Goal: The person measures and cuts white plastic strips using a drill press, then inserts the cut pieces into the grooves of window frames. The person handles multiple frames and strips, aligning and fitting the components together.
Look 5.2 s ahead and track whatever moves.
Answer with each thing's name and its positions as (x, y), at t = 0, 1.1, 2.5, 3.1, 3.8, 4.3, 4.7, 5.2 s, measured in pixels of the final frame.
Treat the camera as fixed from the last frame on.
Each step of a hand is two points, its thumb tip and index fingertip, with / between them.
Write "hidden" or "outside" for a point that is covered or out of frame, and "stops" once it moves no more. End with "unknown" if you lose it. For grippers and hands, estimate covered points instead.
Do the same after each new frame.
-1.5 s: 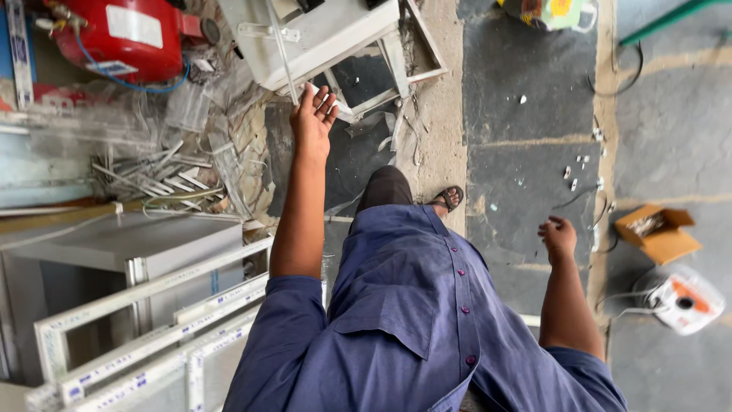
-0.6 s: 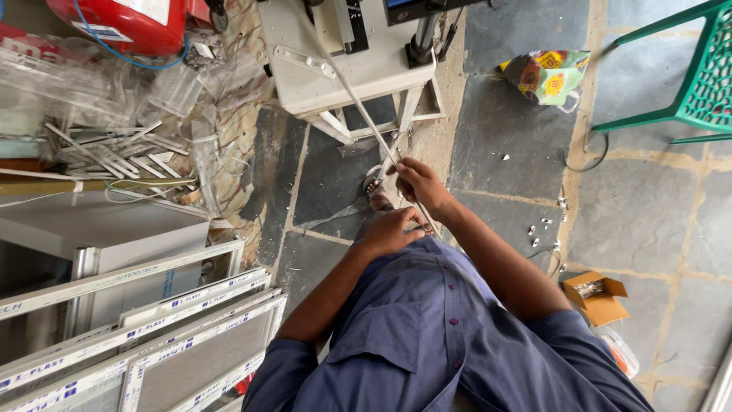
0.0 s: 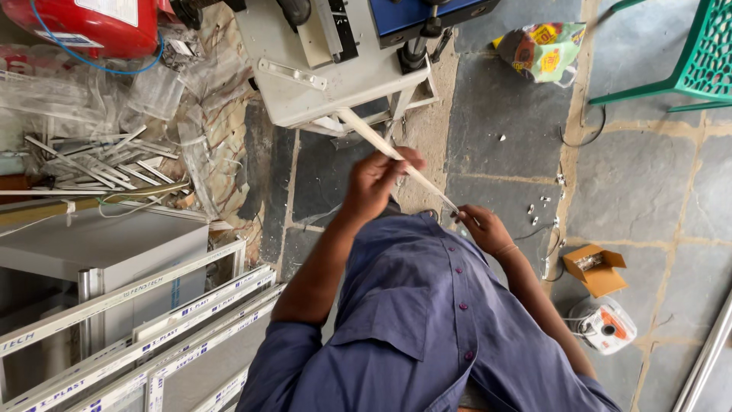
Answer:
long white plastic strip: (400, 160) (404, 121) (428, 170) (421, 158) (416, 148) (405, 152) (398, 145) (359, 130)
left hand: (406, 163)/(418, 157) (373, 80)/(381, 79) (382, 105)/(398, 112) (376, 84)/(391, 90) (394, 108)/(402, 107) (382, 118)/(389, 115) (364, 92)/(378, 97) (358, 169)/(371, 166)
right hand: (450, 206)/(446, 206) (465, 177)/(463, 173) (529, 321)/(512, 287) (499, 283)/(491, 275) (484, 265)/(488, 265) (482, 265)/(483, 264) (442, 237)/(452, 236) (355, 148)/(358, 157)

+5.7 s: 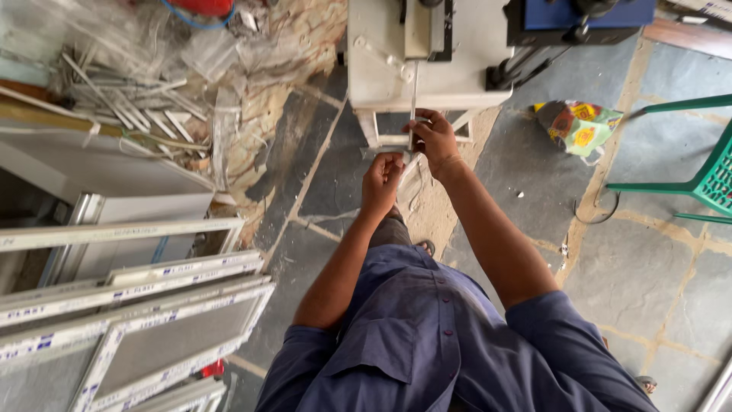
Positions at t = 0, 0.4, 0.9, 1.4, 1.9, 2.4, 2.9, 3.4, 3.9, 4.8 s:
left hand: (403, 155)/(405, 150) (421, 135)/(419, 120) (411, 116)/(401, 114) (413, 111)/(398, 116) (424, 111)/(412, 113) (430, 126)/(414, 86) (429, 131)/(426, 85) (427, 130)/(424, 91) (418, 133)/(414, 119) (426, 126)/(423, 97)
right hand: (404, 109)/(405, 101) (428, 109)/(425, 98) (480, 146)/(474, 136) (682, 144)/(697, 152) (498, 157)/(487, 150) outside (426, 20)/outside (418, 58)/(433, 30) (408, 59)/(423, 26) outside

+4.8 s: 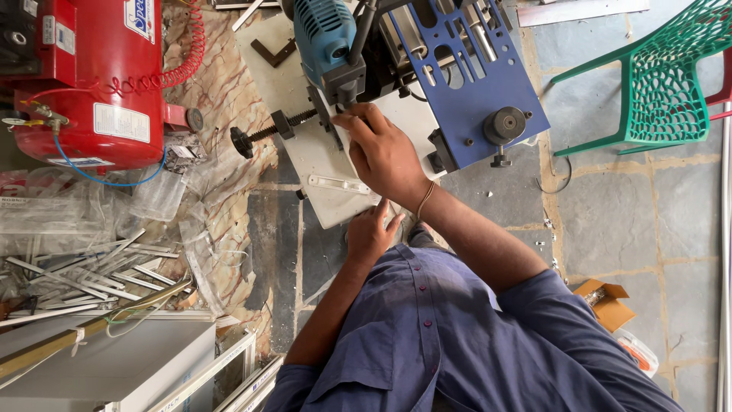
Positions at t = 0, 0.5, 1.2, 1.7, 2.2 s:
teal drill press head with black handle: (328, 41) (338, 41) (355, 74) (368, 97) (356, 102)
left hand: (402, 216)/(388, 194) (400, 215)/(386, 186) (400, 217)/(386, 188) (397, 219)/(385, 194) (389, 218)/(385, 212)
right hand: (353, 140)/(338, 117) (358, 134)/(357, 112) (373, 164)/(375, 148) (386, 193)/(389, 179) (377, 199)/(379, 182)

